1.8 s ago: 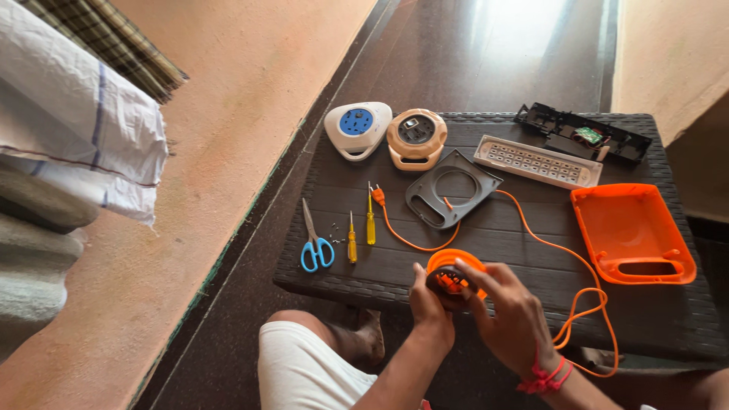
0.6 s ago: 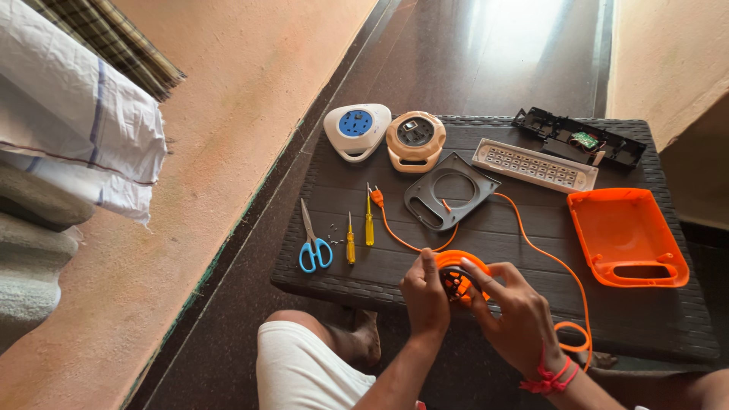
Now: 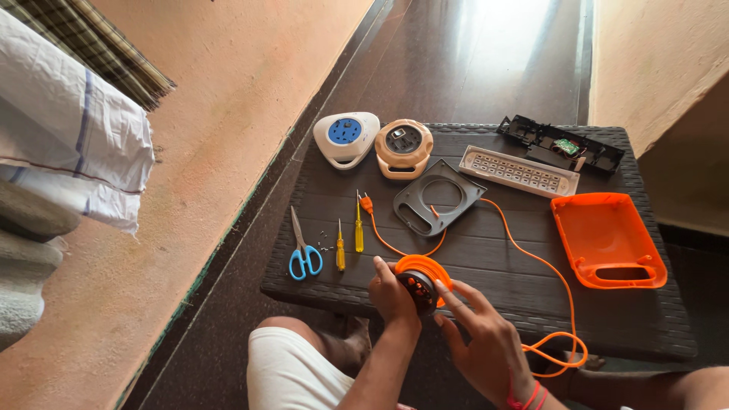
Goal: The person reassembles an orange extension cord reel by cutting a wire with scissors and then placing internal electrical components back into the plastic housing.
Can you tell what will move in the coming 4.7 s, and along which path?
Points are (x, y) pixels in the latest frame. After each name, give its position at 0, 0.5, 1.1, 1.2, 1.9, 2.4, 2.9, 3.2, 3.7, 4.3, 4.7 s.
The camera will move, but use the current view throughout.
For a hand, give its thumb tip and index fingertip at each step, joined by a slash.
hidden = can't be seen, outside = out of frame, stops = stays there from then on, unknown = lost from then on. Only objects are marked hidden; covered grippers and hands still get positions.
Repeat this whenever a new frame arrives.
orange cord spool with cord and plug: (421, 284) (442, 281) (425, 283) (431, 286) (447, 290) (429, 287) (444, 288) (433, 285) stops
left hand: (373, 260)/(404, 267) (395, 257)/(429, 266) (382, 256)/(407, 263) (392, 264)/(413, 268) (424, 255)/(430, 270) (395, 268)/(415, 265) (409, 253)/(433, 265) (399, 259)/(420, 263) (401, 269)/(426, 266) (377, 250)/(411, 268) (379, 259)/(403, 272)
right hand: (439, 320)/(437, 282) (455, 301)/(448, 260) (441, 317)/(439, 286) (445, 317)/(440, 281) (447, 316)/(434, 273) (439, 328)/(436, 282) (449, 307)/(441, 272) (450, 313)/(445, 282) (445, 312)/(445, 275) (450, 322)/(442, 295) (447, 314)/(448, 281)

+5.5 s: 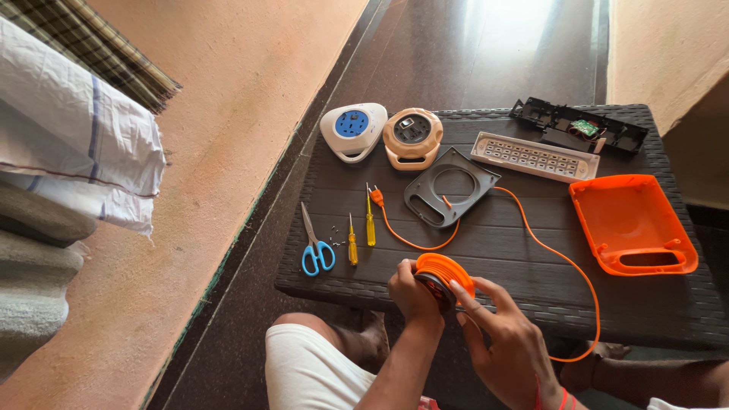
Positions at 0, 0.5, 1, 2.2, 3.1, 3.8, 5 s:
orange cord spool with cord and plug: (442, 281) (446, 282) (454, 285) (459, 285) (432, 283) (465, 284) (456, 279)
left hand: (406, 264)/(425, 266) (410, 273)/(437, 270) (422, 246)/(430, 269) (424, 248)/(441, 263) (388, 274)/(420, 265) (437, 246)/(448, 266) (420, 248)/(441, 260)
right hand: (460, 319)/(451, 282) (456, 318)/(456, 267) (465, 309)/(451, 270) (467, 312)/(454, 267) (469, 329)/(449, 269) (474, 299)/(455, 260) (470, 305)/(453, 262)

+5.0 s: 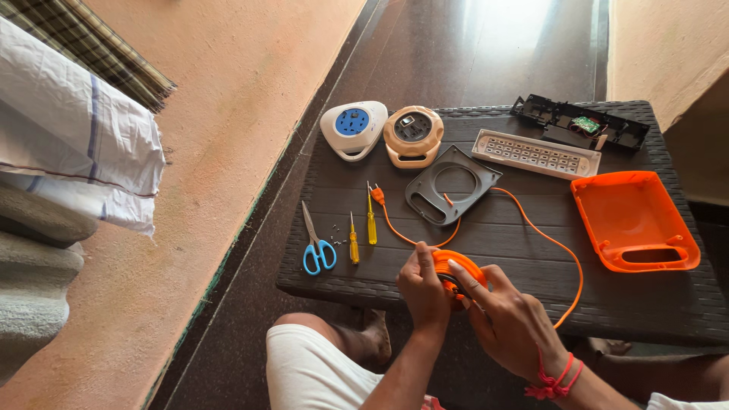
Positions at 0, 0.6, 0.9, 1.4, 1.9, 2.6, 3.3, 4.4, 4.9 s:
orange cord spool with cord and plug: (456, 277) (442, 280) (447, 280) (452, 280) (447, 284) (447, 279) (467, 292) (448, 279) (469, 283)
left hand: (419, 246)/(440, 258) (412, 270)/(429, 271) (403, 269)/(436, 268) (407, 251)/(437, 260) (408, 272)/(437, 268) (393, 252)/(426, 260) (442, 245)/(446, 280) (396, 268)/(427, 262) (442, 244)/(453, 259)
right hand: (470, 303)/(453, 260) (453, 321)/(450, 272) (460, 307)/(454, 265) (466, 313)/(456, 280) (458, 305)/(455, 271) (465, 309)/(456, 280) (466, 302)/(451, 280) (459, 311)/(463, 270) (484, 293)/(464, 262)

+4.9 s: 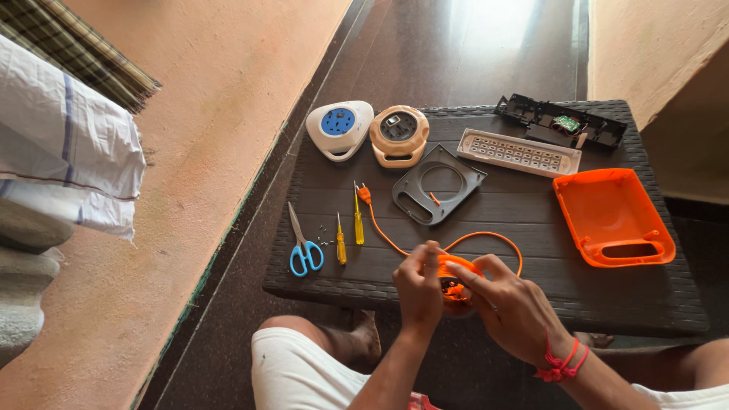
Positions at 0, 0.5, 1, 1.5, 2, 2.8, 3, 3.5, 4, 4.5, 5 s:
orange cord spool with cord and plug: (457, 282) (444, 283) (465, 286) (442, 282) (450, 280) (452, 278) (458, 282) (435, 285) (450, 279) (439, 277) (440, 275)
left hand: (430, 243)/(441, 258) (394, 261)/(429, 270) (447, 246)/(446, 272) (399, 272)/(434, 266) (422, 239)/(432, 261) (418, 246)/(433, 253) (454, 249)/(446, 269) (385, 264)/(413, 267) (414, 246)/(437, 261) (401, 266)/(428, 259) (397, 243)/(429, 255)
right hand: (472, 292)/(452, 261) (454, 309)/(452, 267) (461, 300)/(445, 278) (451, 318)/(445, 272) (458, 301)/(440, 268) (465, 298)/(444, 270) (458, 304)/(443, 278) (448, 309)/(441, 277) (461, 300)/(448, 271) (452, 305)/(450, 266) (456, 300)/(447, 265)

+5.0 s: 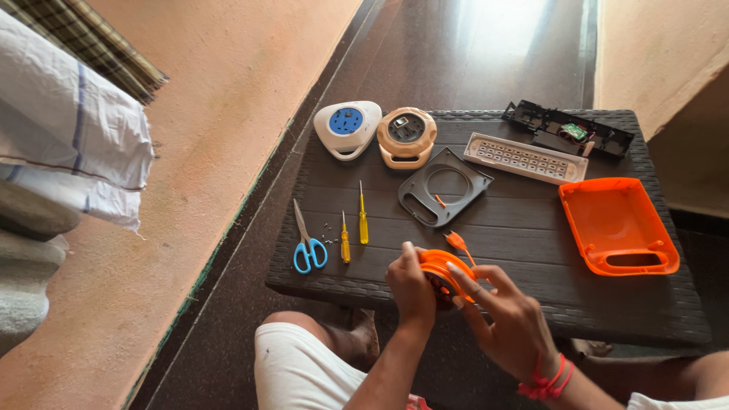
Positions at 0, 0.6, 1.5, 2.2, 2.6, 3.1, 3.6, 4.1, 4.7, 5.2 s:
orange cord spool with cord and plug: (444, 277) (450, 275) (441, 274) (428, 271) (450, 269) (484, 274) (538, 252) (657, 241) (532, 260) (529, 262)
orange plastic housing with handle: (617, 225) (617, 225) (617, 225) (617, 225) (617, 225) (617, 225) (617, 225) (620, 236) (547, 296) (539, 287)
left hand: (402, 243)/(433, 257) (407, 257)/(435, 252) (399, 257)/(429, 254) (381, 264)/(426, 250) (402, 269)/(444, 261) (465, 260)/(473, 267) (503, 249)/(521, 243) (599, 312)/(601, 277) (504, 335)/(502, 320) (508, 303)/(509, 305)
right hand: (460, 302)/(452, 266) (468, 293)/(465, 262) (455, 299)/(455, 260) (451, 307)/(441, 269) (464, 288)/(471, 255) (512, 273)/(516, 253) (571, 247)/(551, 255) (677, 240)/(683, 238) (535, 282)/(546, 261) (525, 291)/(536, 258)

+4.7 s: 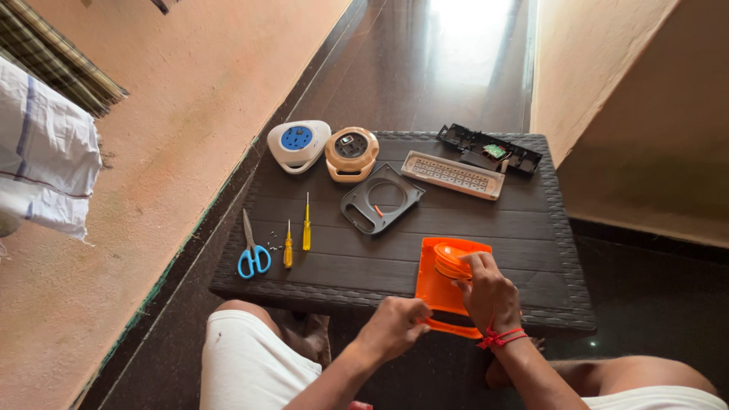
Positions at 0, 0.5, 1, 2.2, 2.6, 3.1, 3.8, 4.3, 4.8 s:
orange cord spool with cord and plug: (454, 261) (454, 263) (457, 263) (455, 263) (455, 263) (455, 271) (452, 269) (439, 262) (435, 264)
orange plastic housing with handle: (449, 285) (440, 276) stops
left hand: (428, 327)/(427, 314) (433, 299)/(435, 301) (421, 273)/(425, 282) (414, 264)/(421, 256) (422, 274)/(416, 259) (425, 275)/(407, 275) (423, 284)/(414, 303) (418, 286)/(412, 310) (415, 285)/(408, 304)
right hand: (457, 280)/(466, 261) (451, 289)/(459, 259) (434, 304)/(438, 260) (460, 283)/(458, 253) (453, 290)/(459, 257) (464, 298)/(449, 250) (444, 285)/(460, 281) (437, 284)/(445, 279) (427, 275)/(434, 271)

